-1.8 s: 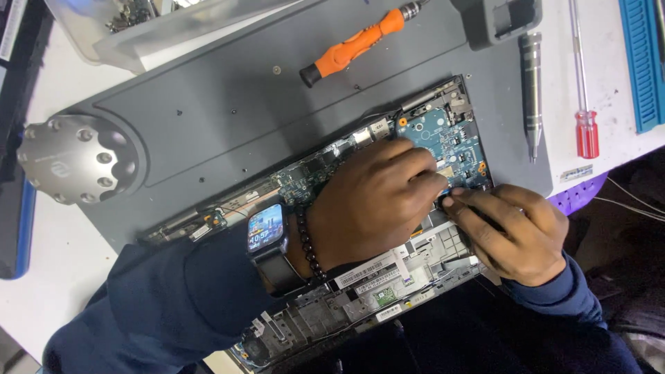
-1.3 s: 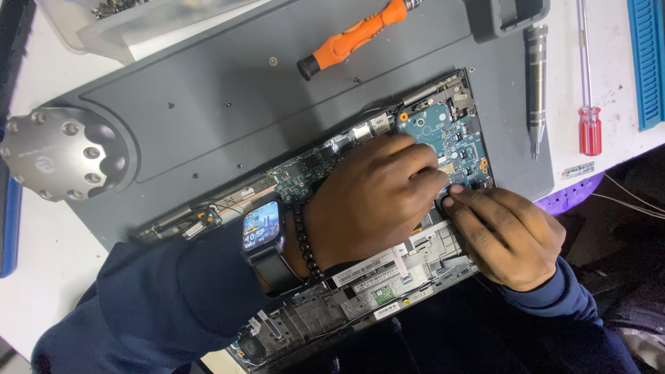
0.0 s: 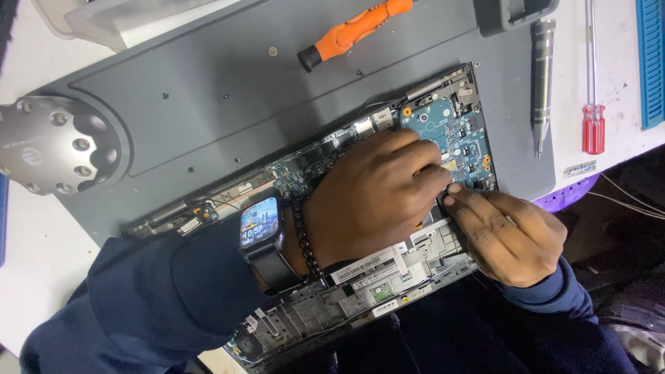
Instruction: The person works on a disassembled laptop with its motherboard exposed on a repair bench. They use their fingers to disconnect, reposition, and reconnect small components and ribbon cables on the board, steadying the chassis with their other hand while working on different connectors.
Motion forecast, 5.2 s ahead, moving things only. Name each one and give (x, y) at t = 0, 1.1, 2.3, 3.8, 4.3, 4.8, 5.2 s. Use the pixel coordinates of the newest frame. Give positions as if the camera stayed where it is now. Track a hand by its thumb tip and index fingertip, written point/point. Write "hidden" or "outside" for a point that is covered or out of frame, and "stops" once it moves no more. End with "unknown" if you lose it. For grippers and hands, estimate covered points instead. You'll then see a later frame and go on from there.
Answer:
left hand: (430, 171)/(417, 196) (431, 174)/(419, 195) (437, 177)/(420, 192) (423, 190)/(415, 200) (422, 184)/(410, 201) (425, 181)/(425, 194) (448, 184)/(425, 197)

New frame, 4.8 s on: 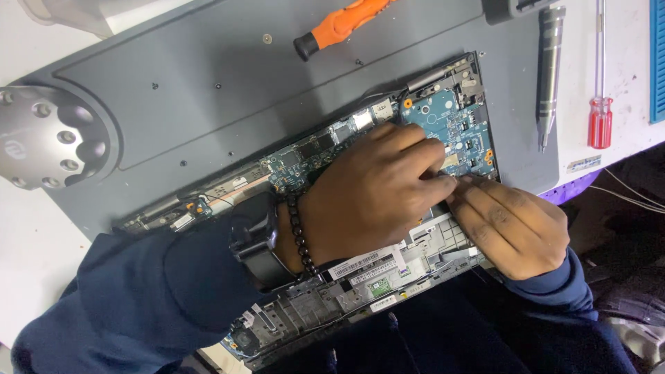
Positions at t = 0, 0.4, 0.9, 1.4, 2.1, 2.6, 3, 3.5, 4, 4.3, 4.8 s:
left hand: (425, 177)/(424, 190) (449, 179)/(425, 192) (424, 170)/(416, 195) (426, 176)/(413, 197) (430, 176)/(422, 195) (428, 176)/(422, 195) (427, 179)/(422, 195) (436, 174)/(430, 189) (438, 178)/(421, 188) (430, 176)/(417, 191) (426, 171)/(409, 191)
right hand: (460, 199)/(457, 197) (454, 201)/(459, 201) (453, 204)/(454, 202) (456, 204)/(455, 202) (451, 217)/(452, 205) (460, 217)/(451, 204) (457, 218)/(450, 209) (451, 212)/(451, 210) (449, 208)/(452, 207) (451, 210)/(453, 212) (447, 206)/(448, 204)

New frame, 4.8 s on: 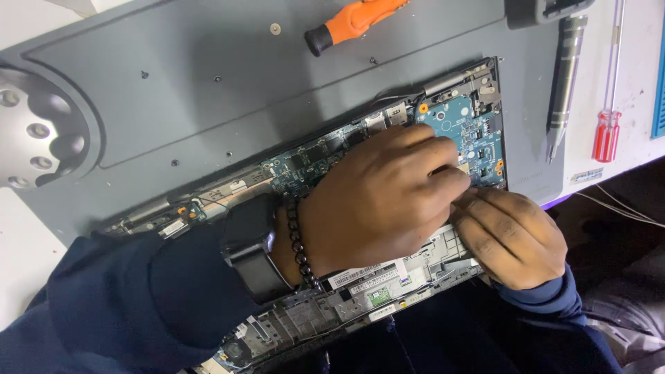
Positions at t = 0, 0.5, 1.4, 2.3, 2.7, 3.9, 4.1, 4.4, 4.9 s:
left hand: (445, 180)/(426, 201) (441, 180)/(423, 202) (438, 180)/(429, 200) (432, 176)/(419, 202) (430, 175)/(420, 203) (431, 178)/(419, 202) (427, 180)/(419, 202) (431, 175)/(420, 202) (431, 172)/(420, 203)
right hand: (457, 215)/(458, 212) (459, 213)/(460, 213) (468, 210)/(470, 203) (461, 213)/(462, 205) (461, 211)/(461, 203) (465, 220)/(468, 209) (470, 217)/(466, 207) (469, 210)/(464, 202) (467, 210)/(462, 201)

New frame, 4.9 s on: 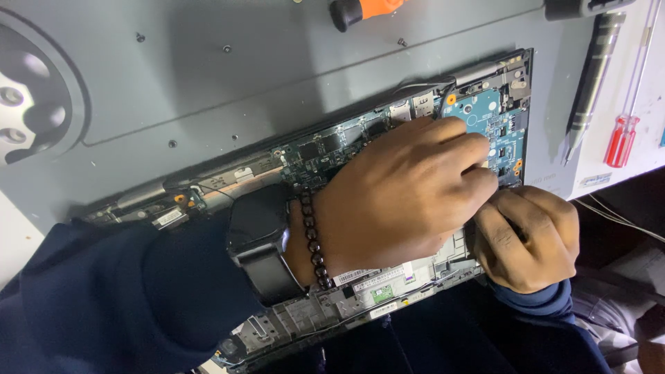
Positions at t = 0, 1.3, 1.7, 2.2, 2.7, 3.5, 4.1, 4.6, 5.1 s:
left hand: (461, 169)/(447, 201) (454, 172)/(446, 202) (456, 171)/(450, 203) (453, 172)/(450, 204) (448, 169)/(445, 202) (462, 168)/(442, 205) (452, 179)/(444, 203) (458, 171)/(444, 202) (465, 187)/(430, 215)
right hand: (485, 210)/(479, 200) (480, 206)/(484, 215) (478, 208)/(476, 207) (487, 209)/(480, 208) (491, 200)/(479, 204) (490, 203)/(480, 201) (488, 206)/(489, 205) (477, 206)/(488, 207) (466, 197)/(486, 202)

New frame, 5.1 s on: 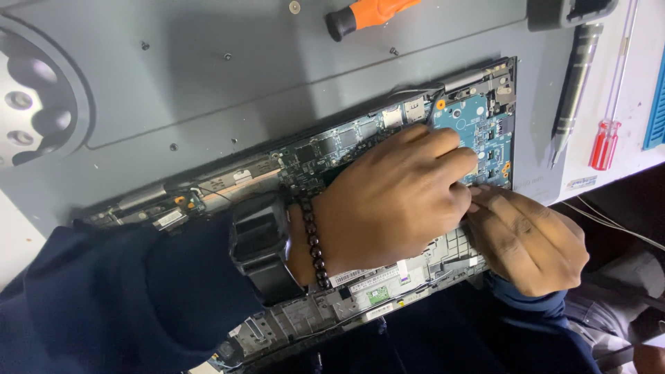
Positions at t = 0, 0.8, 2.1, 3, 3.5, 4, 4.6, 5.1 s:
black flat ribbon cable: hidden hidden (472, 209) (459, 208) stops
left hand: (457, 188)/(424, 216) (470, 194)/(437, 223) (464, 185)/(436, 207) (477, 246)/(444, 214) (424, 221)/(418, 211) outside/(210, 363) (204, 365)/(183, 360) (203, 373)/(179, 368)
right hand: (458, 198)/(477, 203) (470, 221)/(475, 216) (470, 238)/(477, 237) (477, 245)/(482, 240) (526, 211)/(523, 202) (551, 221)/(545, 226) (525, 201)/(525, 204) (515, 178)/(521, 183)

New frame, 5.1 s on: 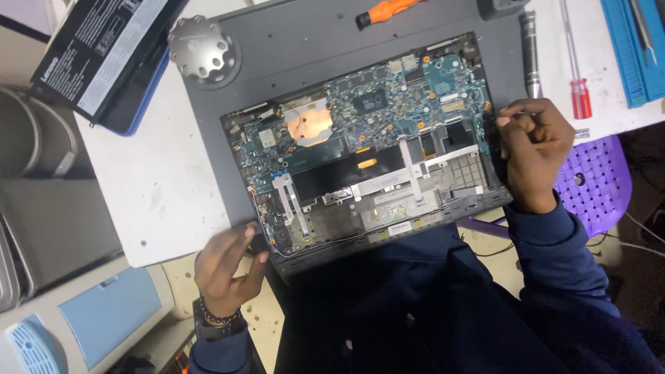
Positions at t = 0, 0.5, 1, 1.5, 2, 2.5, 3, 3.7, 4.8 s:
left hand: (262, 252)/(250, 230) (253, 246)/(245, 232) (252, 244)/(248, 233) (248, 241)/(246, 228) (247, 245)/(247, 230) (253, 245)/(256, 238) (275, 185)/(271, 175) (279, 181)/(276, 174) (280, 185)/(279, 177)
right hand: (500, 114)/(504, 116) (501, 117)/(504, 120) (503, 118)/(507, 118) (518, 112)/(522, 113) (507, 115)/(511, 114) (494, 123)/(499, 117) (502, 117)/(505, 120) (500, 119)/(502, 124) (500, 122)/(500, 126)

